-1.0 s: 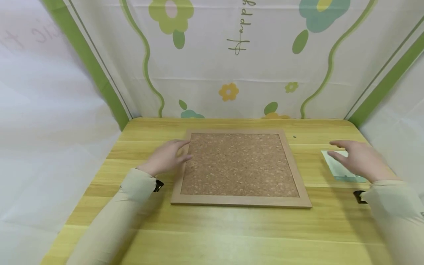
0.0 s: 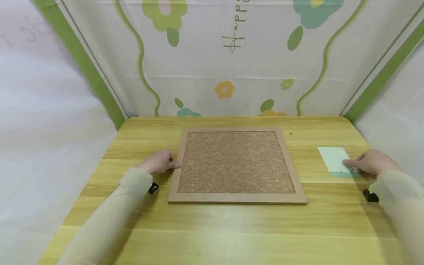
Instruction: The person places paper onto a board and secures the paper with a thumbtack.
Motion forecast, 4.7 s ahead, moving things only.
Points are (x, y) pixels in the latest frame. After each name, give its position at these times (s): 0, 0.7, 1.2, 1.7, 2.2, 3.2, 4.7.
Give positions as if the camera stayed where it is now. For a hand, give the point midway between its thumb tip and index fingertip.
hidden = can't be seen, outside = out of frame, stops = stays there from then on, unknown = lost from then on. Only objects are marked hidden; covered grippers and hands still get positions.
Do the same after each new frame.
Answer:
pale green note paper: (339, 161) hidden hidden (331, 151) (311, 139) (260, 148) (224, 161)
left hand: (174, 169) (176, 169) (175, 170) (175, 169) (175, 169) (180, 163) (214, 164)

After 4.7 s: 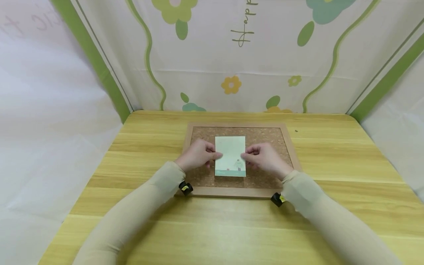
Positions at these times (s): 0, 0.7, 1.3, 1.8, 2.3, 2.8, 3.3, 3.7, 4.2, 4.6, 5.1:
small metal thumbtack: (296, 131) (296, 131) (296, 131) (296, 131) (296, 131) (296, 131) (296, 131) (296, 131) (295, 131) (296, 127) (289, 121)
left hand: (220, 159) (215, 146) (221, 151) (222, 151) unknown
right hand: (242, 158) (239, 150) (241, 154) (242, 153) (262, 133) (299, 119) (303, 128) (300, 129) (298, 130) (299, 127) (292, 122)

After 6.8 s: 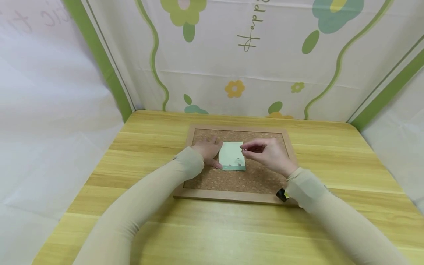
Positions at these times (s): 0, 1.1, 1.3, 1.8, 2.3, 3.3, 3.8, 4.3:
small metal thumbtack: (242, 149) (235, 153) (234, 154) (234, 149) (232, 145) (229, 142) (232, 138) (225, 144)
right hand: (242, 152) (235, 156) (234, 157) (234, 151) (233, 147) (232, 143) (234, 140) (226, 144)

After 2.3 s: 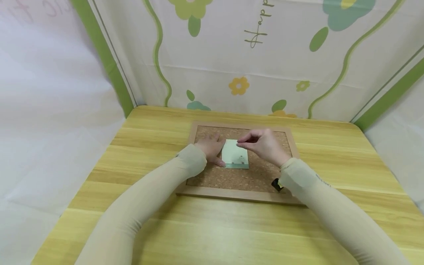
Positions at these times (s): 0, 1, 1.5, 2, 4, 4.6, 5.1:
right hand: (238, 146) (237, 141) (238, 138) (230, 142) stops

